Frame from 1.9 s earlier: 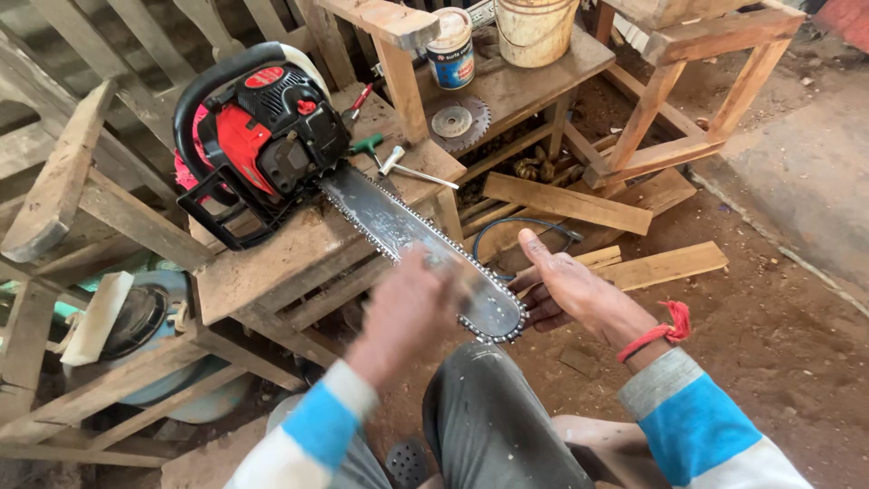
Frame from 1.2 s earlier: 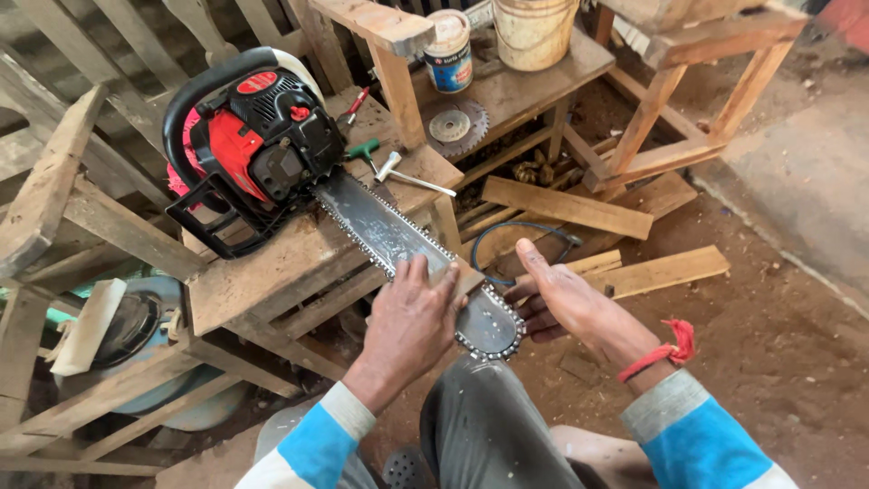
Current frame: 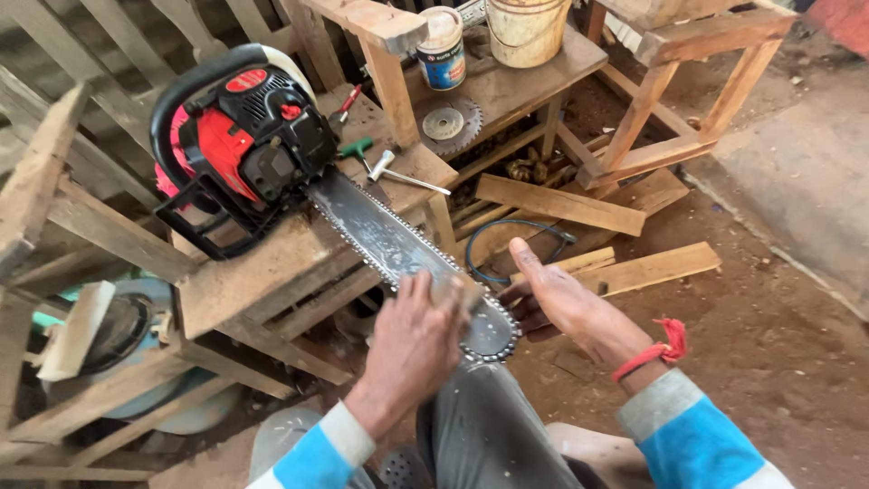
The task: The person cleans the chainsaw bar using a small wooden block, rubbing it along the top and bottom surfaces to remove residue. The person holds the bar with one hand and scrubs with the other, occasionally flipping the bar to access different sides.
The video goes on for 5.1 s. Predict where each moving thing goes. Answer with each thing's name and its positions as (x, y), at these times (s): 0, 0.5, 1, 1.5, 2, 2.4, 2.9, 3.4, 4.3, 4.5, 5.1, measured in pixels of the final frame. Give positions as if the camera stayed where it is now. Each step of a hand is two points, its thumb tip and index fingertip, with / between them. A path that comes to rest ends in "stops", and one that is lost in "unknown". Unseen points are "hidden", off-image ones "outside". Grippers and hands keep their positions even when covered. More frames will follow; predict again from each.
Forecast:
small wooden block: (458, 297) (485, 326) (472, 322) (459, 294) (484, 328) (489, 341) (469, 317) (417, 258) (380, 233) (387, 238) (423, 272)
left hand: (458, 317)/(449, 287) (483, 327)/(479, 295) (480, 338)/(475, 299) (472, 321)/(459, 288) (477, 335)/(472, 307) (492, 344)/(490, 299) (471, 326)/(470, 295) (426, 277)/(429, 251) (386, 244)/(384, 232) (387, 245)/(391, 227) (416, 278)/(440, 263)
right hand: (520, 242)/(497, 303) (515, 241)/(506, 311) (521, 239)/(503, 304) (524, 239)/(501, 303) (522, 234)/(502, 301) (521, 233)/(503, 298) (524, 235)/(497, 299) (492, 205)/(476, 264) (497, 201)/(460, 268) stops

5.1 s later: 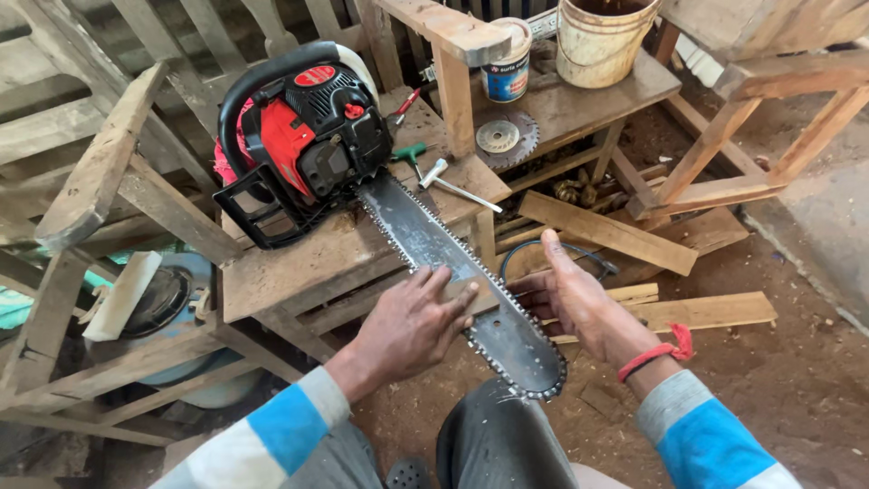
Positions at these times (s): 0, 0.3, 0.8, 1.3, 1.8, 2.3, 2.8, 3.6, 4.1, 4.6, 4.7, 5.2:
small wooden block: (466, 297) (401, 220) (396, 242) (416, 275) (463, 319) (506, 374) (493, 339) (495, 332) (485, 311) (503, 344) (517, 367) (508, 368)
left hand: (457, 302)/(484, 290) (402, 226)/(403, 210) (403, 252)/(412, 230) (417, 285)/(434, 266) (456, 342)/(482, 329) (502, 386)/(516, 354) (487, 357)/(509, 329) (500, 349)/(500, 322) (488, 345)/(490, 311) (505, 360)/(508, 324) (511, 388)/(513, 351) (509, 391)/(507, 358)
right hand: (551, 232)/(502, 294) (550, 232)/(500, 295) (556, 234)/(504, 298) (554, 232)/(503, 297) (555, 232)/(506, 294) (559, 237)/(510, 307) (559, 251)/(523, 329) (563, 246)/(531, 334) (564, 245)/(530, 334) (563, 244)/(531, 329) stops

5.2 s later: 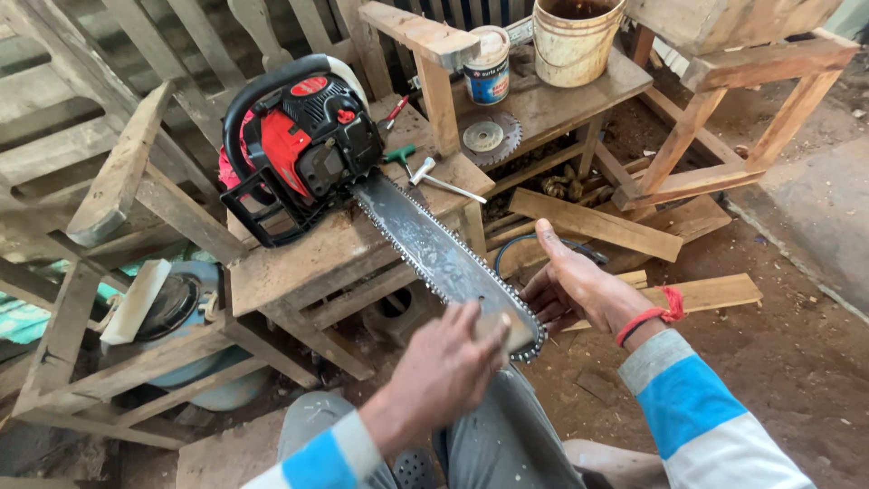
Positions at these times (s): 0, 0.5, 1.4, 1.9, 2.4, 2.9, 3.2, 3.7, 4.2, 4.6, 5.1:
small wooden block: (498, 333) (507, 334) (475, 286) (502, 318) (513, 324) (499, 307) (495, 302) (506, 327) (509, 322) (504, 336) (502, 336)
left hand: (500, 352)/(498, 325) (499, 356)/(508, 329) (482, 302)/(484, 281) (503, 328)/(503, 308) (513, 343)/(511, 303) (510, 340)/(501, 303) (507, 334)/(501, 296) (510, 341)/(508, 304) (514, 351)/(511, 313) (506, 362)/(508, 322) (502, 365)/(507, 325)

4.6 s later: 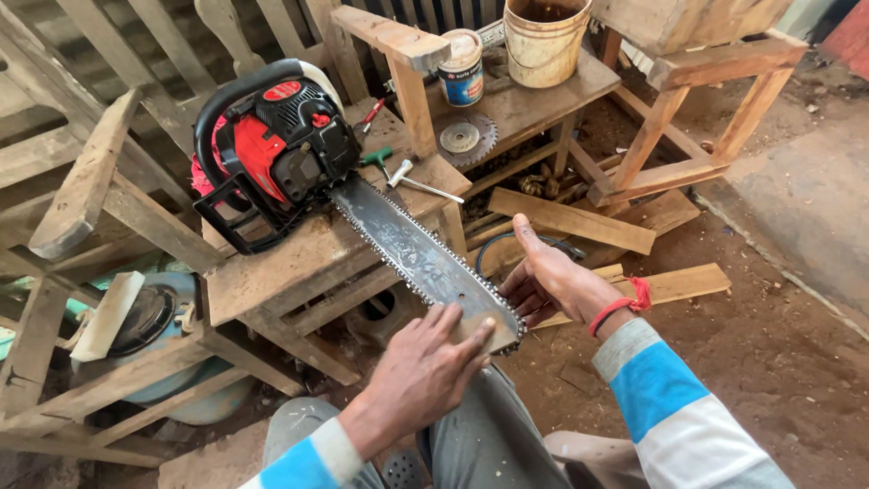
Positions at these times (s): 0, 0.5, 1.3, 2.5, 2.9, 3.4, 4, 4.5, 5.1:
small wooden block: (482, 337) (480, 336) (482, 336) (463, 295) (451, 284) (443, 277) (480, 341) (470, 334) (424, 301)
left hand: (485, 362)/(486, 323) (481, 366)/(484, 325) (485, 359)/(484, 320) (470, 316)/(463, 284) (460, 298)/(450, 275) (449, 292)/(441, 271) (473, 358)/(473, 321) (460, 351)/(465, 329) (442, 322)/(437, 284)

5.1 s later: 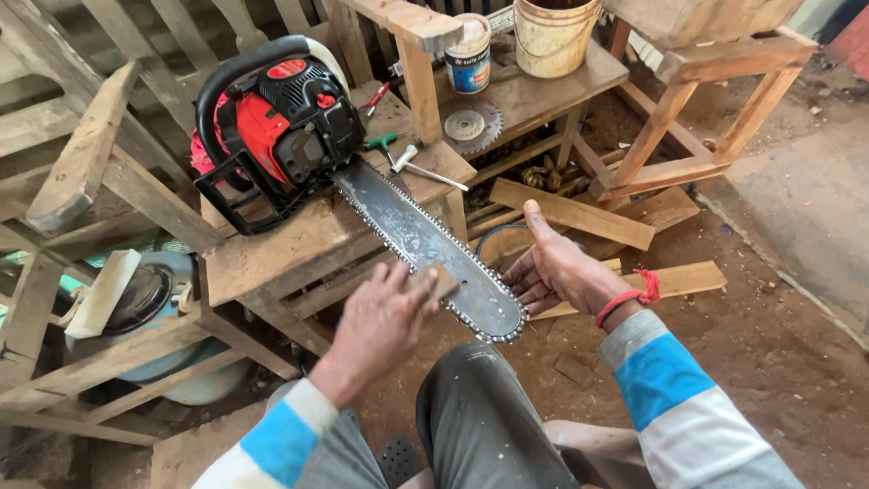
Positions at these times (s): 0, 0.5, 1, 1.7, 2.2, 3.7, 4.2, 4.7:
small wooden block: (428, 287) (470, 331) (472, 330) (477, 332) (436, 271) (539, 322) (517, 314) (523, 319)
left hand: (445, 309)/(441, 270) (465, 346)/(462, 313) (467, 353)/(462, 321) (473, 350)/(481, 315) (410, 243)/(443, 242) (455, 312)/(511, 300) (454, 316)/(506, 305) (456, 317)/(509, 307)
right hand: (536, 204)/(507, 286) (535, 200)/(508, 283) (535, 199)/(508, 288) (533, 199)/(508, 286) (522, 201)/(519, 233) (503, 323)/(531, 294) (487, 309)/(520, 296) (484, 314)/(522, 297)

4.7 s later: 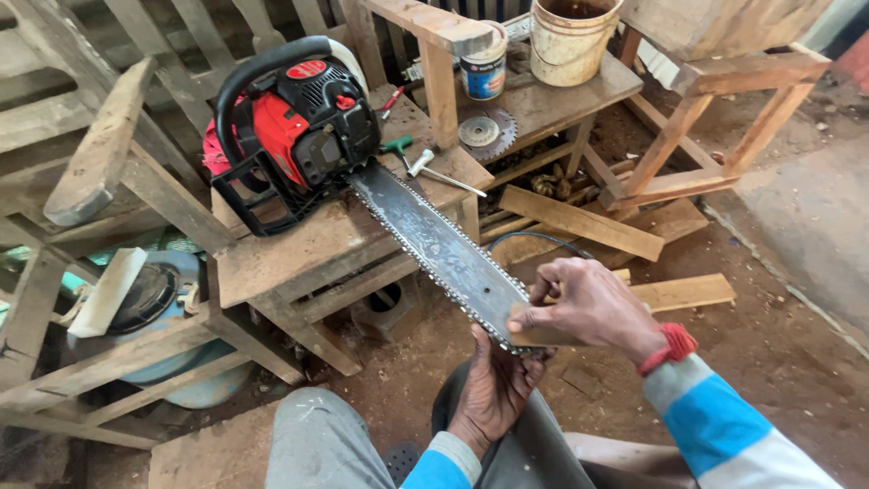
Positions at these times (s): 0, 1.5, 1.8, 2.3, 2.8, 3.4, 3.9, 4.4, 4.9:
small wooden block: (546, 330) (556, 332) (529, 317) (531, 320) (527, 321) (545, 329) (531, 318) (527, 314) (523, 316)
left hand: (474, 326)/(527, 317) (463, 301)/(481, 306) (461, 300)/(475, 315) (464, 300)/(481, 318) (468, 301)/(488, 316) (463, 301)/(484, 315) (474, 311)/(487, 318) (481, 322)/(492, 316) (480, 320)/(492, 315)
right hand: (507, 324)/(544, 307) (520, 326)/(553, 308) (496, 307)/(530, 291) (496, 312)/(535, 296) (494, 309)/(530, 292) (512, 315)/(550, 305) (495, 308)/(537, 295) (494, 306)/(533, 293) (491, 308)/(527, 291)

